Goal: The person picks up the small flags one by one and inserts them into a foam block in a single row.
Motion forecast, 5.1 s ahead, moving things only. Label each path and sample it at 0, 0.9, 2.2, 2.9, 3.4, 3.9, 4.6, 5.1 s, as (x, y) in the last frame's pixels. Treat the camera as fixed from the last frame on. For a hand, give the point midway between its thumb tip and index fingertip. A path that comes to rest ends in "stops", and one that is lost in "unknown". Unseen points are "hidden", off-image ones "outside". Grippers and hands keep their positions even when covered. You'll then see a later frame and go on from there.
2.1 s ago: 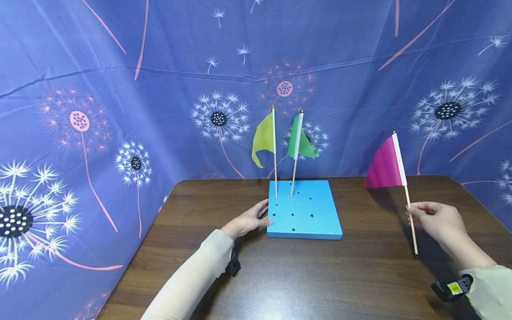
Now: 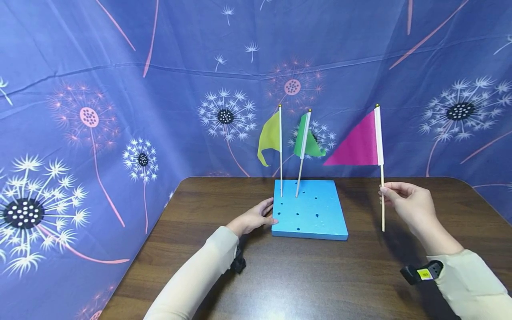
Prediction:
magenta flag on a wooden stick: (373, 156) (363, 149) (346, 145) (340, 146) (331, 150) (322, 149) (320, 156) (327, 148)
right hand: (390, 188) (378, 182) (358, 172) (345, 167) (335, 165) (329, 166) (328, 173) (326, 171)

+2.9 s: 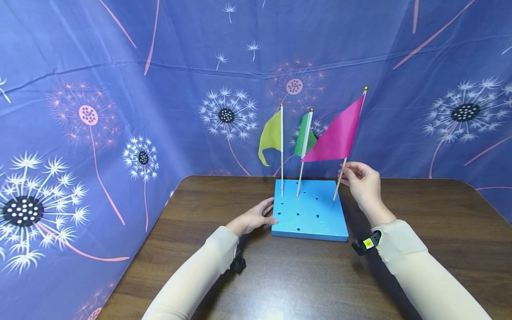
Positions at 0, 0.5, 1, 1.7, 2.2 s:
magenta flag on a wooden stick: (342, 147) (333, 150) (324, 149) (322, 157) (330, 148)
right hand: (348, 168) (338, 166) (331, 167) (330, 174) (328, 172)

